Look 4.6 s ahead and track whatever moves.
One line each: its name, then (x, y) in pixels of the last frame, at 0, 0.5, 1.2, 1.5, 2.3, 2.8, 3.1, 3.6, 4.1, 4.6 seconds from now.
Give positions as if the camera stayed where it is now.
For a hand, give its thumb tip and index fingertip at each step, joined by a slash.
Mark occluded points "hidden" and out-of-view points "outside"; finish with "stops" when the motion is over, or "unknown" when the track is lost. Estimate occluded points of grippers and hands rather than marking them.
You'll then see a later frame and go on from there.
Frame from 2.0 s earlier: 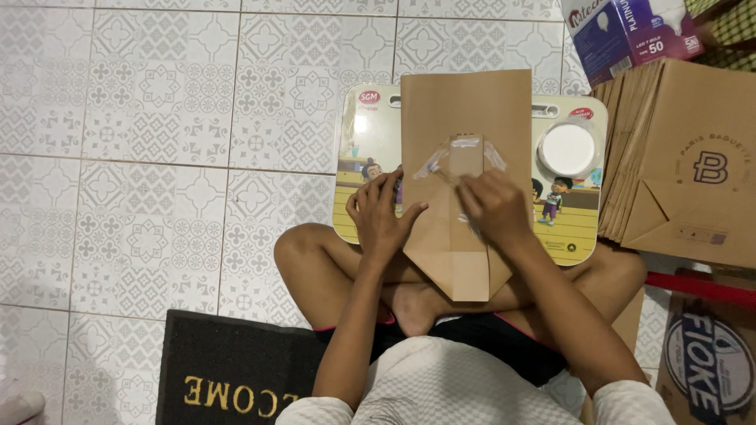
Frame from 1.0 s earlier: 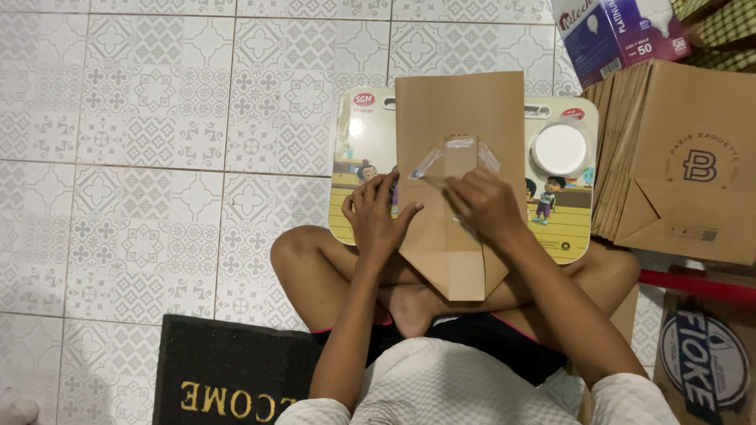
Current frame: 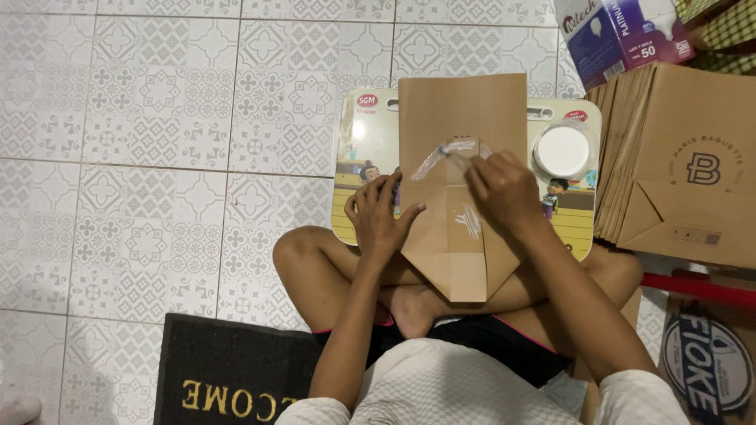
thin glue brush with blue tip: (465, 166) (443, 188) (510, 160) (533, 195) (529, 191) (531, 191) (500, 173) (501, 168) (528, 199) (527, 197)
left hand: (424, 207)/(398, 174) (425, 206)/(398, 173) (418, 210)/(410, 166) stops
right hand: (467, 167)/(470, 165) (442, 190)/(445, 193) (517, 161)/(519, 165) (539, 191)/(541, 193) (530, 189)/(533, 197) (530, 192)/(533, 191) (502, 173)/(505, 175) (503, 164)/(505, 167) (530, 197)/(532, 201) (526, 196)/(531, 195)

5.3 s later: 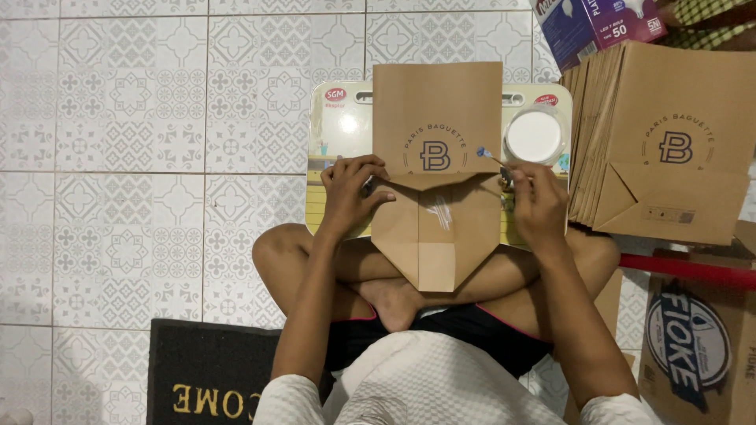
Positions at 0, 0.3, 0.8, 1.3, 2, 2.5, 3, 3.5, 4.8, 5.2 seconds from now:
brown Paris Baguette paper bag: (436, 164) (438, 164) (438, 165) (437, 167) (436, 167) (373, 173) (364, 196) stops
thin glue brush with blue tip: (508, 169) (484, 187) (484, 192) (454, 144) (459, 140) (533, 158) (567, 157) (569, 158) (487, 186) (494, 195)
left hand: (397, 197)/(388, 181) (398, 200)/(394, 188) (469, 234)/(470, 203) (451, 232)/(452, 198) (445, 208)/(439, 205) (396, 208)/(406, 192) (409, 204)/(406, 184) (410, 201)/(409, 179) (418, 198)/(412, 179) (418, 199)/(412, 180)
right hand: (516, 170)/(513, 173) (484, 188)/(479, 182) (487, 191)/(484, 194) (461, 137)/(454, 155) (470, 141)/(457, 153) (537, 165)/(531, 169) (574, 162)/(573, 156) (575, 159)/(574, 160) (485, 188)/(489, 184) (499, 200)/(499, 196)

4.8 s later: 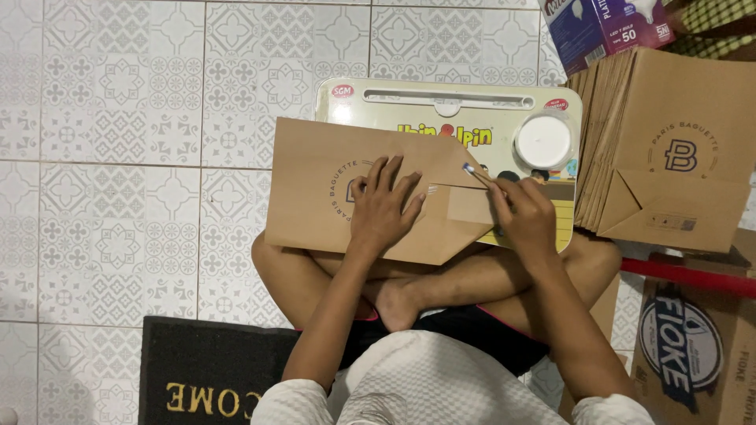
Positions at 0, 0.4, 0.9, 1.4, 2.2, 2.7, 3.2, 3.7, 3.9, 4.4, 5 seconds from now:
thin glue brush with blue tip: (494, 185) (500, 195) (496, 190) (489, 182) (505, 201) (479, 174) (537, 194) (566, 165) (577, 163) (540, 214) (519, 217)
right hand: (492, 187)/(495, 183) (505, 200)/(506, 196) (491, 188)/(494, 187) (488, 181)/(492, 182) (504, 201)/(508, 203) (475, 174)/(479, 175) (527, 182)/(528, 185) (561, 165)/(564, 165) (577, 162)/(577, 163) (539, 204)/(540, 205) (525, 222)/(523, 214)

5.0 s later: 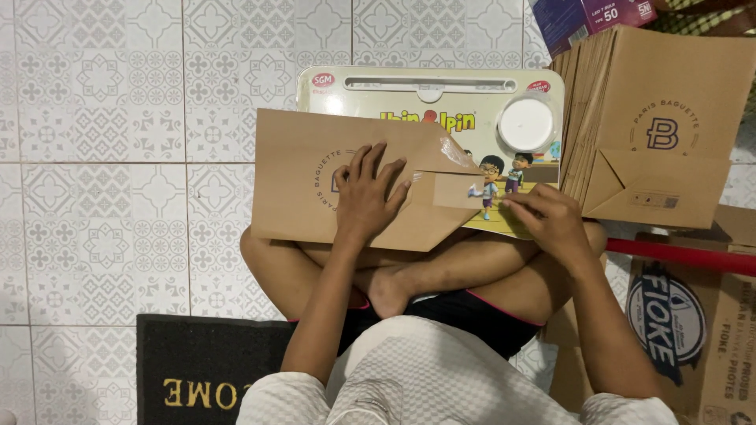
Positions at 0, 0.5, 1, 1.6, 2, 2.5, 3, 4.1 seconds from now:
thin glue brush with blue tip: (503, 199) (504, 203) (506, 191) (512, 185) (558, 151) (557, 154) (556, 153) (489, 210)
left hand: (408, 184)/(402, 164) (410, 185)/(404, 166) (410, 184)/(404, 165) (411, 183)/(404, 164) (411, 183)/(404, 164) (411, 182)/(404, 163) (407, 180)/(399, 160) (403, 172)/(392, 152)
right hand: (509, 204)/(507, 196) (509, 206)/(508, 204) (508, 198)/(510, 194) (513, 193)/(515, 192) (548, 151)/(552, 149) (552, 151)/(556, 151) (551, 150)/(554, 150) (488, 211)/(489, 209)

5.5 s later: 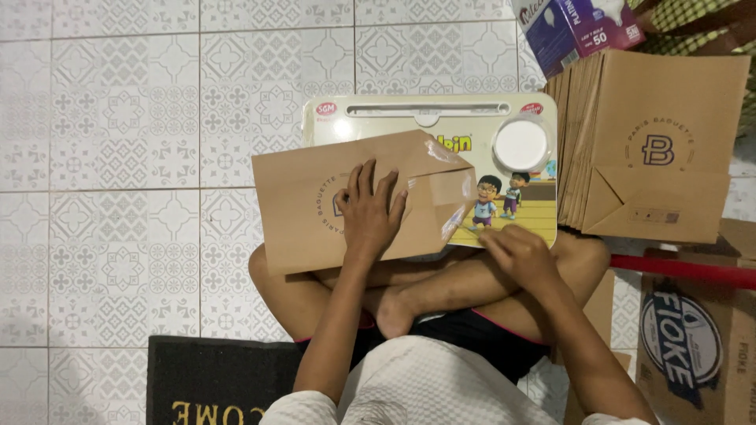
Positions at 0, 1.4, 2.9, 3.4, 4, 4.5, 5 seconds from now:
brown Paris Baguette paper bag: (358, 202) (356, 202) (364, 189) (369, 170) (403, 179) (406, 172) (409, 169)
thin glue brush with blue tip: (487, 238) (489, 241) (547, 177) (532, 178) stops
left hand: (405, 194)/(394, 175) (404, 195)/(393, 175) (414, 202)/(414, 183) (398, 198)/(414, 192) (411, 213)/(430, 213) (376, 220)/(380, 202) (394, 259)/(386, 200)
right hand: (481, 238)/(483, 236) (481, 245)/(478, 241) (535, 174)/(547, 158) (525, 231)/(529, 233) (428, 297)/(433, 297) (412, 278)/(411, 274) (410, 267)/(409, 251)

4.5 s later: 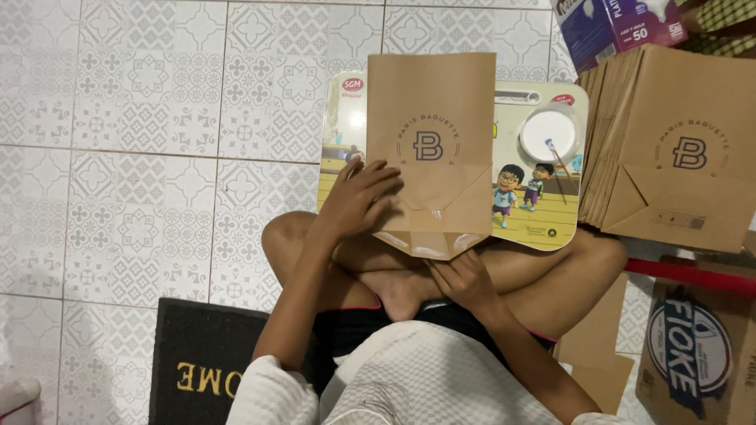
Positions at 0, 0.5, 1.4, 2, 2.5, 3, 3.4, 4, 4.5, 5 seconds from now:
brown Paris Baguette paper bag: (429, 153) (433, 150) (434, 136) (432, 134) (429, 134) (432, 133) (432, 131) (430, 133) (426, 128) (422, 128)
left hand: (395, 199)/(400, 182) (410, 240)/(406, 180) (426, 207)/(444, 193) (450, 204)/(458, 177) (446, 205)/(454, 177) (449, 216)/(443, 186) (396, 250)/(388, 213) (435, 198)/(431, 168) (456, 219)/(464, 190) (395, 208)/(393, 179)
right hand: (426, 261)/(425, 257) (424, 250)/(426, 234) (448, 226)/(450, 197) (447, 247)/(460, 206) (461, 248)/(471, 218) (439, 172)/(439, 136) (401, 180)/(420, 140) (436, 191)/(428, 163) (452, 234)/(461, 204) (457, 238)/(469, 211)

